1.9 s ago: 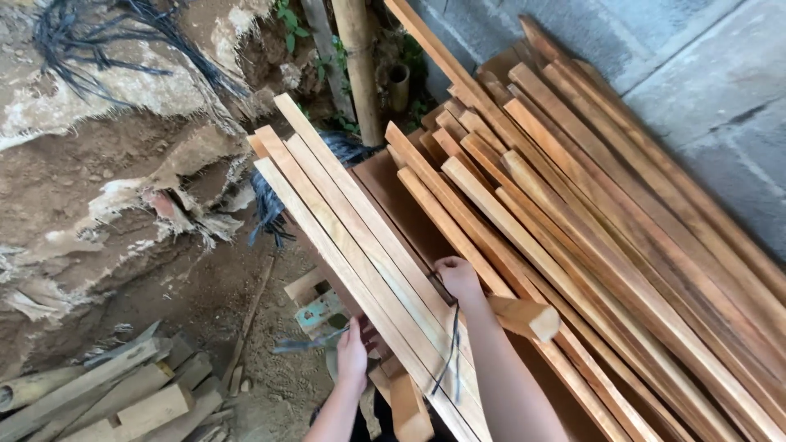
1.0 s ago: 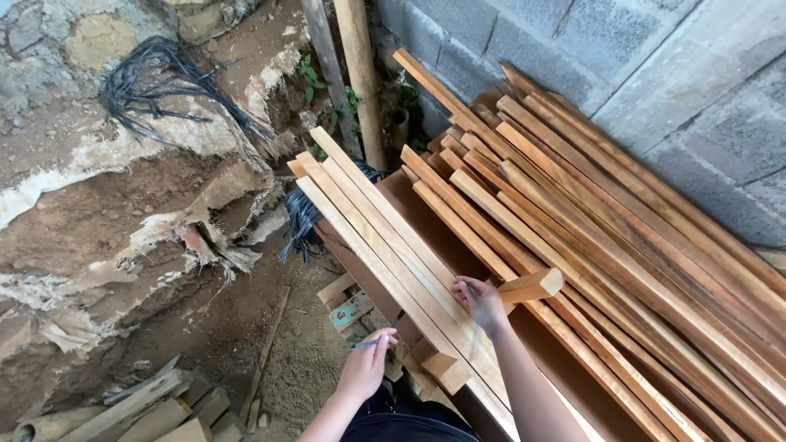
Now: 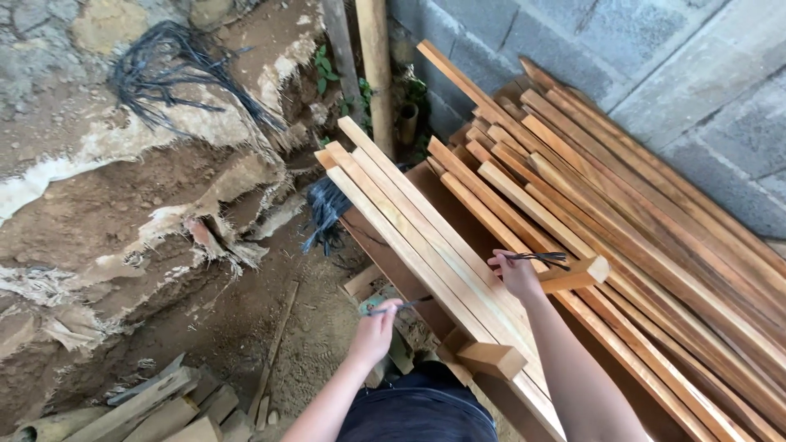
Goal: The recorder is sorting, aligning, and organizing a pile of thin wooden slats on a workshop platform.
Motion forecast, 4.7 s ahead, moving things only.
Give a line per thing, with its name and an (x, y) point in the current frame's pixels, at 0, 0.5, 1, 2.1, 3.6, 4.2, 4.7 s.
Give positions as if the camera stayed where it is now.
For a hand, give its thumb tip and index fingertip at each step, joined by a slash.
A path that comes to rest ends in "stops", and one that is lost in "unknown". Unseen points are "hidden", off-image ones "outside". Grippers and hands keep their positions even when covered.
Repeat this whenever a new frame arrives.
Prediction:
black plastic tying strap: (516, 257) (501, 236) (482, 264) (485, 256) (465, 274) (476, 275) (482, 274)
left hand: (395, 309)/(402, 309) (441, 296)/(439, 296) (491, 269)/(487, 271) (492, 230)/(479, 224) (476, 274)/(477, 274) (480, 261)/(475, 271) (481, 279)/(479, 276)
right hand: (497, 258)/(492, 256) (493, 247)/(490, 246) (475, 267)/(476, 264) (470, 267)/(460, 271) (476, 284)/(471, 283) (484, 273)/(481, 270) (485, 282)/(481, 276)

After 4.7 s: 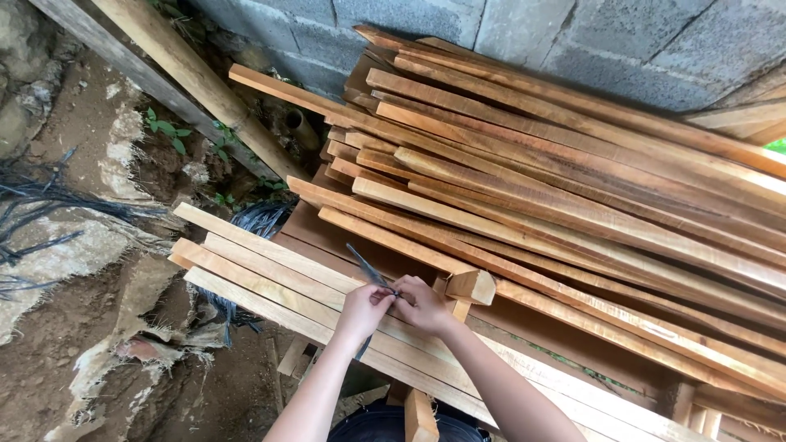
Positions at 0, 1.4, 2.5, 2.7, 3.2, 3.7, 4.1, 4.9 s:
black plastic tying strap: (391, 292) (380, 293) (379, 274) (384, 288) (395, 307) (396, 299) (395, 299) (385, 285)
left hand: (390, 299)/(390, 295) (370, 296)/(381, 291) (377, 287)/(375, 311) (376, 310)/(368, 326) (388, 325)/(383, 336) (390, 319)/(385, 331) (389, 321)/(385, 334) (393, 280)/(383, 269)
right hand: (395, 301)/(393, 293) (394, 270)/(387, 279) (390, 270)/(385, 280) (387, 268)/(385, 276) (391, 267)/(385, 281) (392, 293)/(398, 303) (389, 292)/(388, 288) (398, 275)/(390, 285)

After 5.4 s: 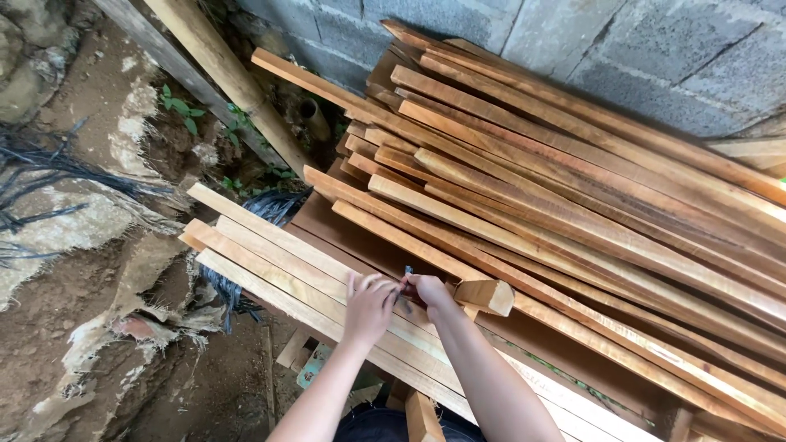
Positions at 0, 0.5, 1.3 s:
left hand: (397, 293)/(402, 284) (397, 311)/(397, 311) (401, 312)/(400, 320)
right hand: (410, 275)/(403, 282) (397, 277)/(396, 278) (401, 291)/(397, 293)

